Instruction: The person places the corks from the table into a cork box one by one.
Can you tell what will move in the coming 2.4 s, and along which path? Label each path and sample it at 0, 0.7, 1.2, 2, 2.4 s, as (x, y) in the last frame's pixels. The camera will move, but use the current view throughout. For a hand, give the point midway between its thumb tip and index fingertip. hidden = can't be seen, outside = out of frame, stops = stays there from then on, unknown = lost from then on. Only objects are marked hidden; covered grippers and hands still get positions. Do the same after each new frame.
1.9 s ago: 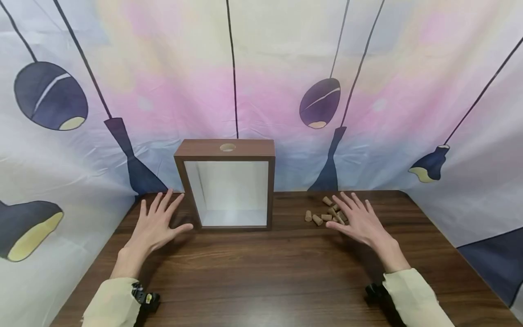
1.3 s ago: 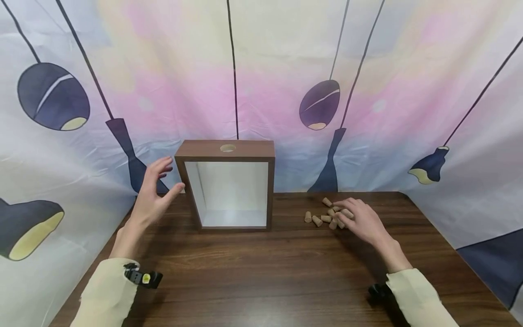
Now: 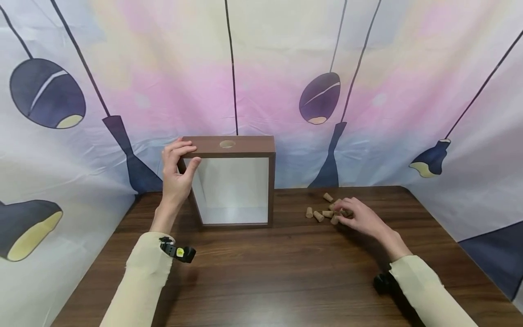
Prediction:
tan cork stopper: (334, 220) (334, 215) (329, 198) (306, 148) (286, 132)
right hand: (329, 215) (329, 213) (322, 194) (304, 147) (282, 130)

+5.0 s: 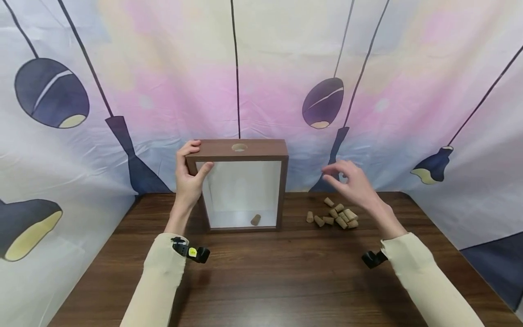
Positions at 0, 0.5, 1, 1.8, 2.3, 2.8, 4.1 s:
tan cork stopper: (351, 214) (351, 214) (351, 214) (348, 213) (344, 201) (337, 187) (282, 136)
right hand: (317, 175) (331, 194) (340, 208) (341, 213) (339, 201) (332, 188) (275, 135)

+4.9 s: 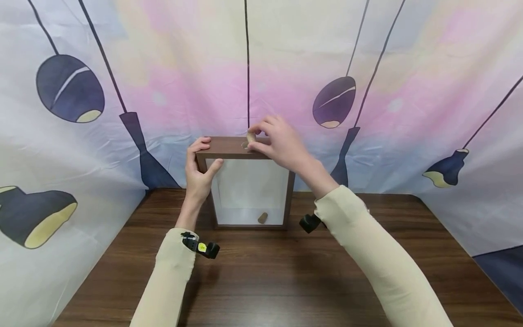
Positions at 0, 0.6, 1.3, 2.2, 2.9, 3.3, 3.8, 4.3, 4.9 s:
tan cork stopper: (251, 138) (248, 146) (227, 218) stops
right hand: (241, 141) (239, 139) (272, 143) (309, 174) (322, 201) (326, 209) (330, 219) (331, 221) (334, 213)

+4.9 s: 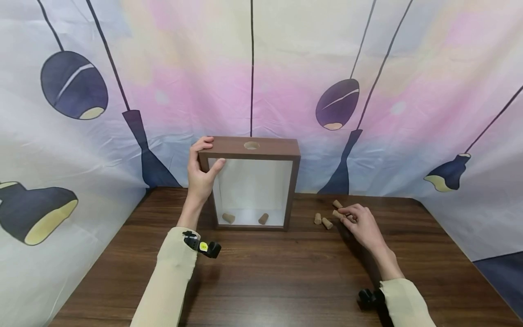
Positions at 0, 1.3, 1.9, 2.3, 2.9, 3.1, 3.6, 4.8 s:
tan cork stopper: (337, 214) (323, 180) (316, 159) (296, 145) (262, 148) (258, 148) (252, 145) (240, 221)
right hand: (335, 215) (320, 182) (315, 161) (295, 148) (259, 149) (255, 148) (249, 144) (310, 158)

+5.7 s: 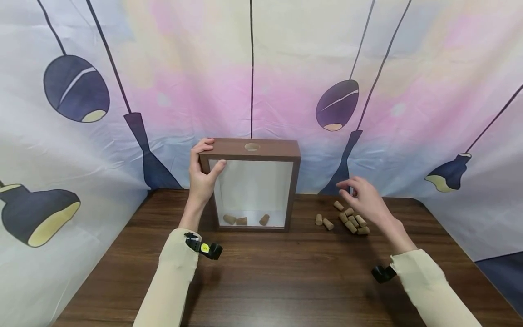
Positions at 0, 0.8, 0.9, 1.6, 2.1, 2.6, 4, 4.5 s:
tan cork stopper: (351, 227) (351, 227) (351, 227) (349, 227) (347, 225) (340, 217) (312, 140) (279, 126)
tan cork stopper: (343, 217) (343, 217) (343, 217) (343, 217) (337, 220) (334, 223) stops
right hand: (333, 190) (340, 216) (342, 219) (341, 226) (340, 224) (335, 217) (308, 141) (274, 128)

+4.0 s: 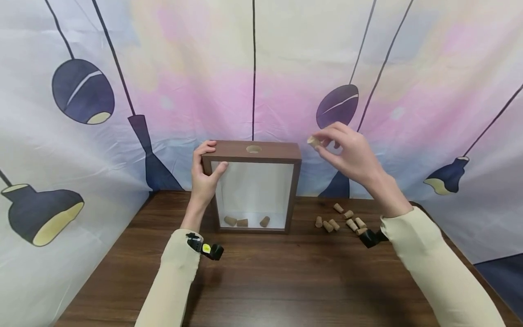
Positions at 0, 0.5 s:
tan cork stopper: (313, 142) (280, 128)
right hand: (309, 143) (275, 130)

